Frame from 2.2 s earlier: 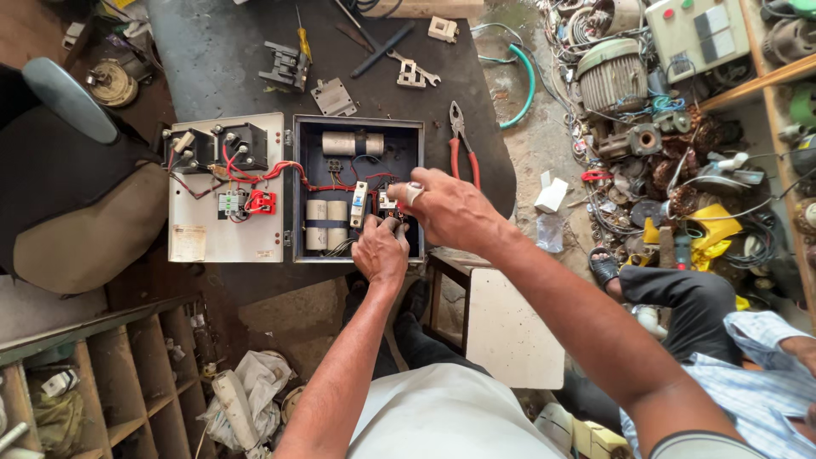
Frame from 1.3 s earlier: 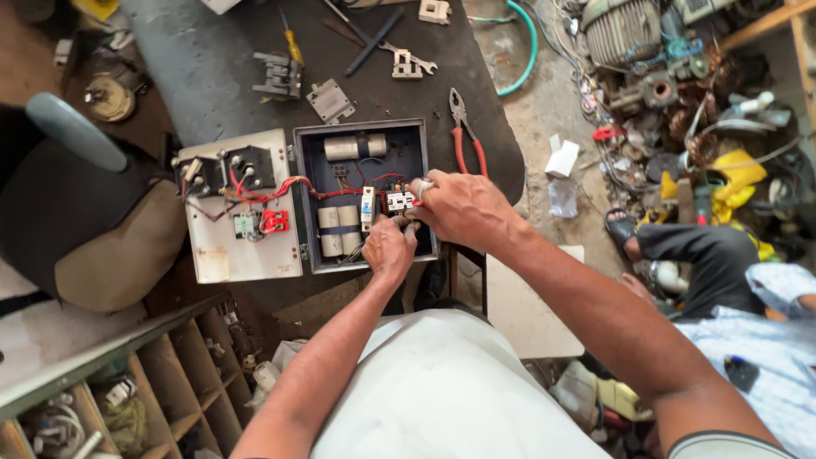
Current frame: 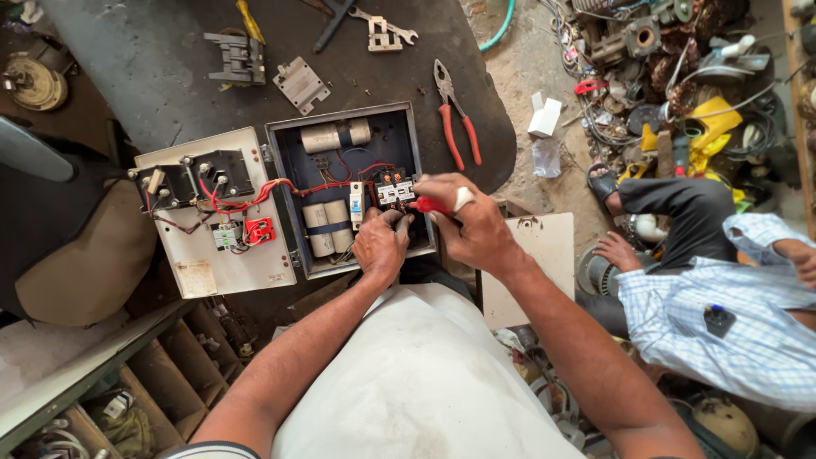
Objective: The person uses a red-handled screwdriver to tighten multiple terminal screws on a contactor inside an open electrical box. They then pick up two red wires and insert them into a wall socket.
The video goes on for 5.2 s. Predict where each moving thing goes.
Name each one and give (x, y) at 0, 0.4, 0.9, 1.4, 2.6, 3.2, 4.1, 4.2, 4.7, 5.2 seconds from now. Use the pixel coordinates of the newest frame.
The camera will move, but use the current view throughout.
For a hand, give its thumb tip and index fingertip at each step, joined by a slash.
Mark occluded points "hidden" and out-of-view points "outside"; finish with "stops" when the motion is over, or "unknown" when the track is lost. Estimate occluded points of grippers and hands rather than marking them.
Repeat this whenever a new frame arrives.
red-handled screwdriver: (426, 205) (489, 162) (422, 145) stops
right hand: (431, 215)/(414, 188) (513, 163)/(526, 153) (432, 194)/(430, 183) (413, 226)/(405, 201) (410, 213)/(411, 203) (414, 215)/(415, 205) (413, 206)/(415, 197) (412, 206)/(414, 197) (414, 213)/(408, 200) (417, 223)/(405, 201)

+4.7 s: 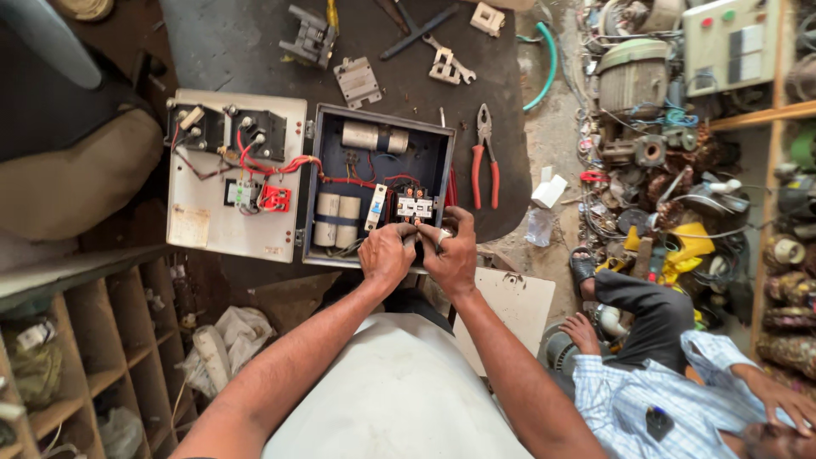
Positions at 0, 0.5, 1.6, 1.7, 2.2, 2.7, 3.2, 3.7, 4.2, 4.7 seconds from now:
red-handled screwdriver: (451, 181) (451, 181) (473, 170) (514, 189) (460, 251) (460, 245) (439, 252) (442, 245) (428, 236) (427, 235)
left hand: (414, 234)/(414, 227) (414, 234)/(411, 232) (412, 230)/(410, 225) (410, 229)/(410, 223) (408, 230)/(411, 227) (411, 228)/(411, 226) (414, 232)/(409, 226) (381, 245)/(390, 220) (383, 210)/(412, 205) (387, 217)/(409, 206)
right hand: (422, 237)/(421, 223) (421, 246)/(418, 223) (477, 175)/(490, 160) (520, 188)/(533, 169) (468, 239)/(473, 226) (466, 234)/(471, 219) (434, 235)/(430, 212) (437, 231)/(448, 199) (422, 229)/(443, 189) (425, 238)/(443, 197)

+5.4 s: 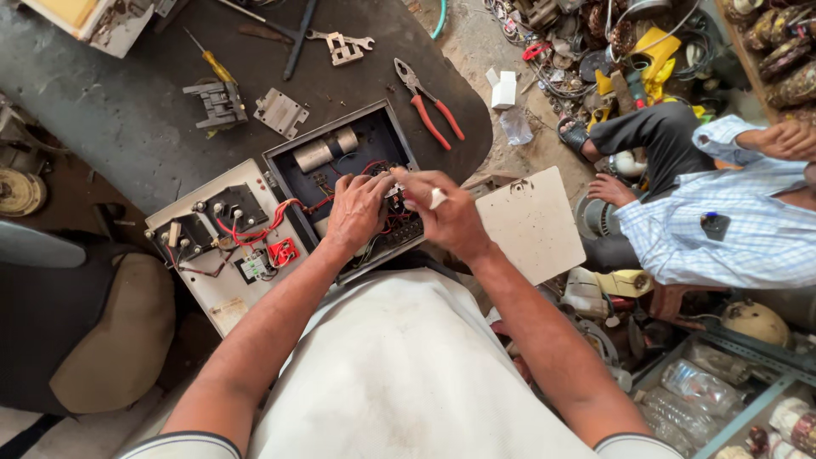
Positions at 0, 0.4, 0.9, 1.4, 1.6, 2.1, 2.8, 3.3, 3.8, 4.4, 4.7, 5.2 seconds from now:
red-handled screwdriver: (408, 195) (419, 190) (419, 199) (429, 194) (429, 176) (422, 188) (426, 178) (469, 168) (395, 203) (398, 208) (398, 211) (406, 212)
left hand: (383, 202)/(393, 176) (374, 223)/(373, 210) (403, 221)/(391, 211) (397, 213)/(386, 206) (393, 215)/(380, 206) (386, 214)/(377, 207) (386, 207)/(379, 210) (376, 217)/(372, 216) (388, 225)/(383, 219) stops
right hand: (411, 200)/(397, 170) (423, 196)/(413, 168) (426, 194)/(409, 180) (428, 191)/(412, 179) (429, 177)/(416, 156) (420, 190)/(404, 176) (425, 181)/(420, 154) (454, 183)/(445, 150) (389, 216)/(395, 201) (390, 217)/(395, 204) (389, 221)/(395, 206) (398, 223)/(400, 212)

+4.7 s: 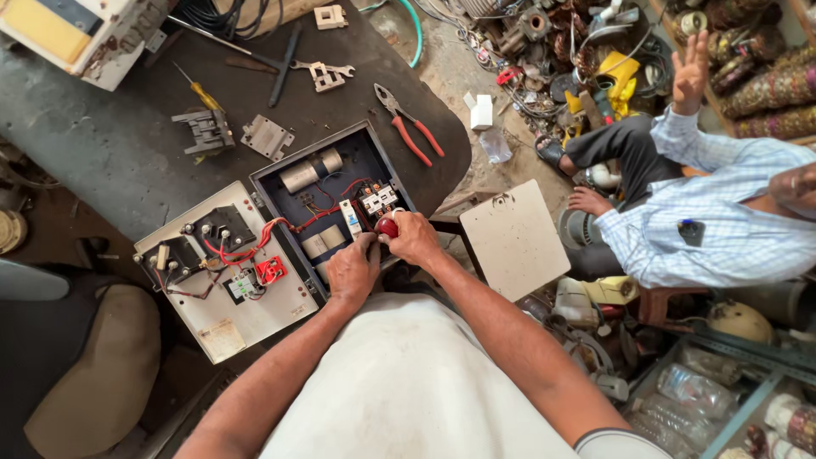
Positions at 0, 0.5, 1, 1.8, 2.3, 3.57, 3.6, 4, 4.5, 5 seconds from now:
red-handled screwdriver: (386, 228) (394, 228) (393, 225) (391, 226) (393, 207) (403, 221) (407, 216) (435, 189) (434, 212) (420, 218)
left hand: (378, 244)/(376, 239) (378, 242)/(377, 237) (377, 242)/(375, 238) (376, 238)/(374, 236) (373, 245)/(369, 230) (362, 232)/(364, 228) (362, 231)/(365, 230) (363, 234)/(370, 239) (373, 230)/(374, 233) (373, 240)/(374, 236)
right hand: (378, 237)/(384, 223) (387, 239)/(389, 228) (382, 238)/(391, 229) (380, 234)/(389, 223) (384, 221)/(391, 221) (402, 235)/(395, 215) (402, 231)/(396, 212) (439, 198)/(439, 169) (438, 225)/(445, 198) (425, 228)/(430, 207)

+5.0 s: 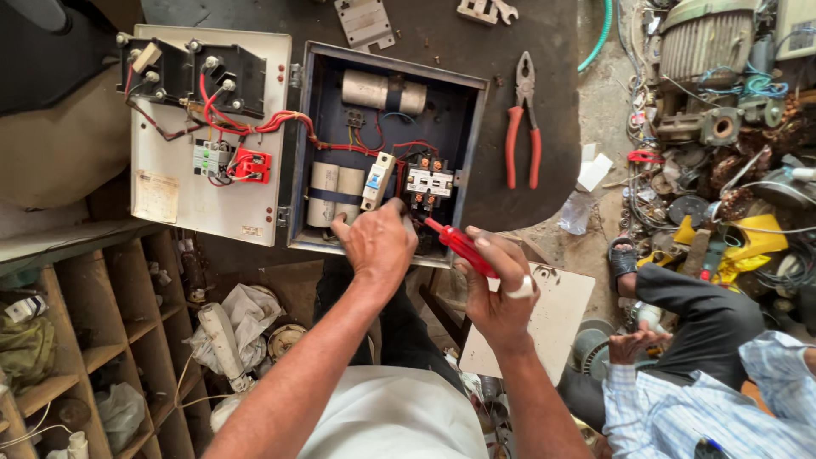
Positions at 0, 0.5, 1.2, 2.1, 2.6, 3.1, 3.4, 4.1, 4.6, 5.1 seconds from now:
red-handled screwdriver: (462, 245) (463, 237) (466, 233) (454, 221) (427, 205) (430, 208) (432, 209) (437, 213) (432, 213) (435, 204)
right hand: (458, 258)/(483, 243) (461, 250)/(482, 235) (463, 245)/(487, 227) (460, 231)/(459, 200) (449, 232)/(419, 208) (436, 221)/(422, 191) (439, 222)/(424, 189) (433, 215)/(413, 193) (437, 217)/(411, 192) (431, 209)/(416, 188)

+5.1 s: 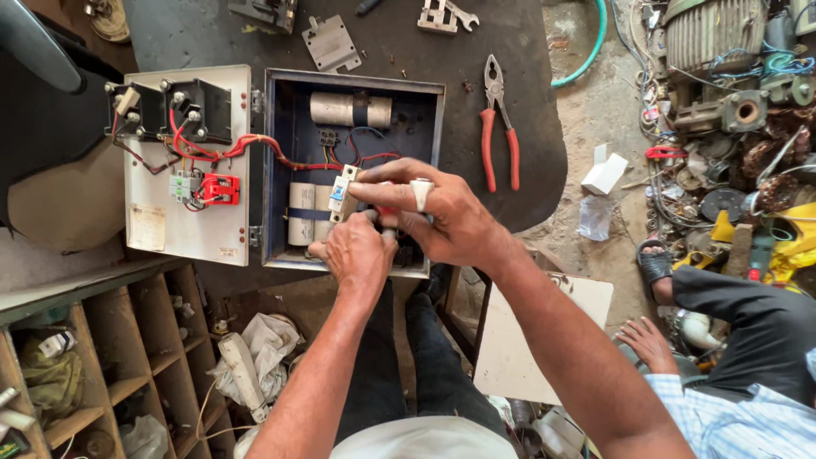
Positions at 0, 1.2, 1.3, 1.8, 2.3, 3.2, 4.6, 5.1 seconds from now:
red-handled screwdriver: (388, 209) (400, 200) (401, 201) (409, 219) (421, 219) (411, 218) (397, 216) (398, 225)
right hand: (388, 216)/(363, 195) (401, 228)/(388, 206) (405, 234)/(392, 214) (418, 246)/(415, 217) (424, 248)/(430, 223) (424, 238)/(420, 214) (396, 224)/(393, 186) (394, 230)/(382, 192)

